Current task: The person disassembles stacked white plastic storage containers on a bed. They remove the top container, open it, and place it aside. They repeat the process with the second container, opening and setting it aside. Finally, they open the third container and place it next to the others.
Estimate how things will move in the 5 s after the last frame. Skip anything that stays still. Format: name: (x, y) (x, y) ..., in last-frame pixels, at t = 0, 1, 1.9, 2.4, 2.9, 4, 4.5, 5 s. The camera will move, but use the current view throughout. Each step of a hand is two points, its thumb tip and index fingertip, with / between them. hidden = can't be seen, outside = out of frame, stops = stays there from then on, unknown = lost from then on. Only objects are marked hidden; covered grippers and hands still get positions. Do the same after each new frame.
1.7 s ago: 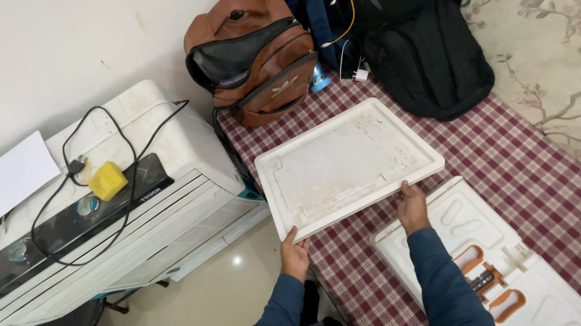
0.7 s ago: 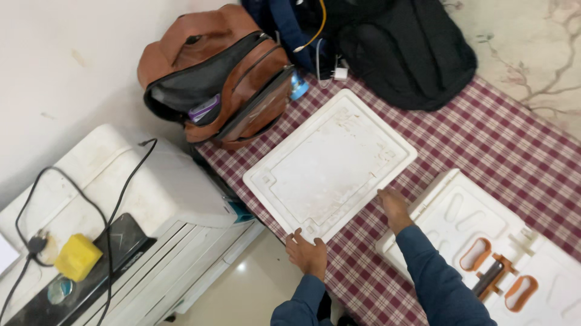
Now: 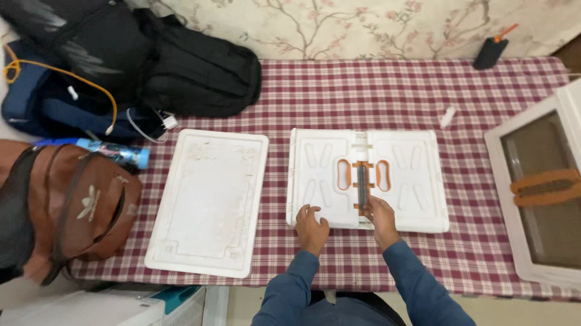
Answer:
folded white container with orange handles: (365, 180) (376, 176) (370, 175) (329, 168) (193, 187) (144, 219) (149, 217) (508, 232)
left hand: (323, 219)/(318, 209) (342, 212)/(342, 203) (298, 198)/(292, 202) (269, 213)/(262, 208) (201, 259)/(196, 256) (191, 281)/(187, 279) (193, 279)/(189, 279) (213, 246)/(180, 252)
right hand: (371, 197)/(365, 197) (370, 214)/(363, 216) (369, 209)/(365, 208) (342, 201)/(339, 198) (251, 194)/(252, 192) (212, 209)/(223, 207) (219, 207)/(233, 208) (250, 192)/(255, 192)

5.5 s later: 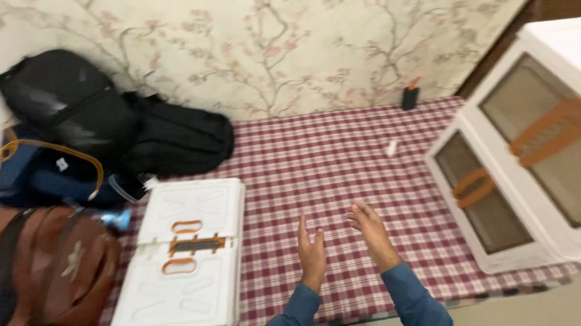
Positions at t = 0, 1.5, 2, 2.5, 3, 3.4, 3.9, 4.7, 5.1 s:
white storage container with tinted doors: (540, 136) (540, 136) outside outside outside outside outside outside (513, 245)
clean white plastic lid: (558, 34) (558, 34) outside outside outside outside outside outside (499, 177)
left hand: (321, 230)/(303, 216) outside outside outside outside outside outside (579, 194)/(576, 195) (507, 205)/(506, 206)
right hand: (356, 206)/(353, 204) outside outside outside outside outside outside outside outside/(551, 178)

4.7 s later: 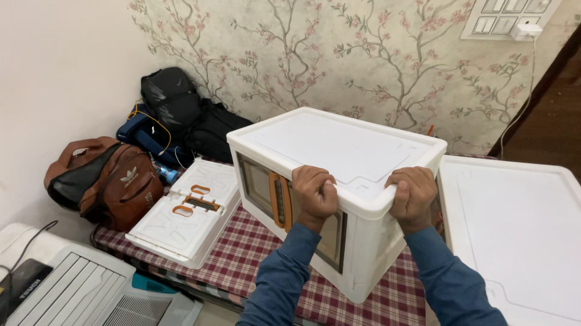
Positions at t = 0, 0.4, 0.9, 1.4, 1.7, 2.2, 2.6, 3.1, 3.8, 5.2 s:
white storage container with tinted doors: (331, 213) (323, 234) (331, 239) (335, 254) (339, 263) (330, 258) (318, 245) (307, 235) (301, 244) (304, 246)
clean white plastic lid: (336, 151) (328, 179) (340, 188) (337, 202) (343, 215) (333, 212) (316, 199) (306, 190) (301, 188) (303, 185)
left hand: (328, 183)/(332, 186) (329, 202)/(332, 205) (366, 215)/(366, 216) (377, 245)/(373, 247) (390, 287)/(382, 269) (341, 274)/(335, 254) (326, 254)/(320, 239) (316, 241)/(311, 228) (315, 232)/(310, 221) (294, 216)/(288, 216)
right hand: (403, 180)/(392, 185) (389, 193)/(380, 197) (406, 212)/(420, 199) (407, 232)/(421, 207) (415, 252)/(428, 224) (394, 238)/(409, 221) (375, 218)/(385, 202) (366, 206)/(377, 193) (370, 213)/(379, 214) (371, 207)/(376, 209)

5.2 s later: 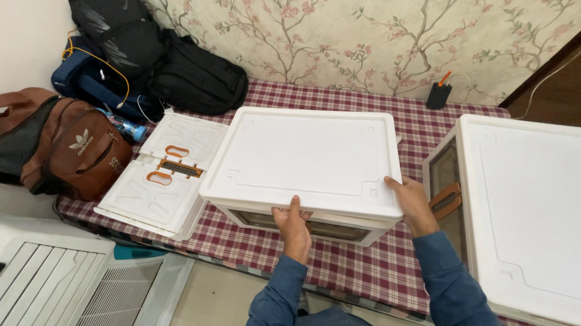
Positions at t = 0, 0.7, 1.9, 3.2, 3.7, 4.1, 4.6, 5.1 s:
white storage container with tinted doors: (304, 217) (293, 168) stops
clean white plastic lid: (305, 158) (304, 164) (309, 167) (309, 138) (318, 145) (411, 153) (501, 194) (538, 218)
left hand: (297, 197)/(288, 195) (345, 204)/(337, 199) (320, 204)/(320, 214) (206, 161)/(189, 156) (291, 190)/(274, 176) (374, 199)/(353, 175) (466, 223)/(438, 187) (503, 223)/(474, 190)
right hand: (388, 180)/(390, 179) (394, 141)/(391, 152) (389, 127)/(388, 134) (367, 160)/(375, 158) (391, 180)/(397, 176) (486, 220)/(491, 216) (580, 289)/outside outside

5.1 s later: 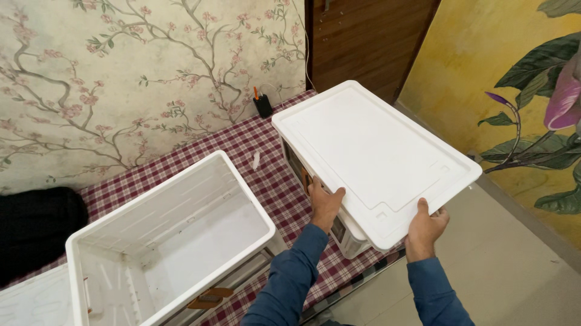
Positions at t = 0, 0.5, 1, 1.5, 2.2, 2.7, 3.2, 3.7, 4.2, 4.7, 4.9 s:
white storage container with tinted doors: (177, 249) (177, 249) (177, 249) (183, 255) (190, 254) (191, 254) (189, 254) (192, 245) (192, 246) (195, 241) (195, 241)
left hand: (343, 189)/(315, 175) (340, 185)/(310, 175) (325, 192)/(304, 180) (258, 245)/(249, 231) (238, 277)/(234, 268) (235, 276)/(232, 268) (232, 279)/(227, 271) (178, 314)/(171, 307) outside/(151, 321) outside outside
right hand: (422, 200)/(436, 201) (412, 202)/(428, 205) (406, 201)/(438, 192) (277, 233)/(281, 223) (256, 238)/(265, 231) (255, 235)/(264, 230) (254, 235)/(261, 228) (229, 246)/(234, 226) outside/(164, 315) outside/(160, 318) outside

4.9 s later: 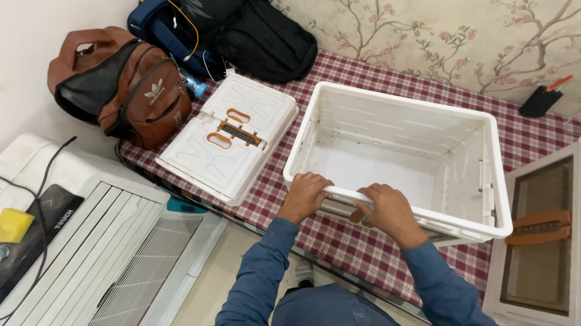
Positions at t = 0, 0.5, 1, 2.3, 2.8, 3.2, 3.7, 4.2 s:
white storage container with tinted doors: (396, 165) (399, 164) (399, 162) (400, 159) (396, 161) (393, 159) (398, 158) (393, 153)
left hand: (330, 195)/(332, 185) (321, 192)/(325, 183) (313, 190)/(318, 179) (296, 186)/(276, 156) (293, 184)/(283, 161) (297, 185)/(285, 163) (283, 161)/(286, 154) (303, 137)/(300, 134)
right hand: (355, 204)/(361, 196) (345, 199)/(351, 193) (317, 192)/(326, 184) (292, 185)/(296, 177) (291, 185)/(296, 178) (290, 179)/(295, 170) (293, 176)/(298, 166) (305, 167)/(306, 161)

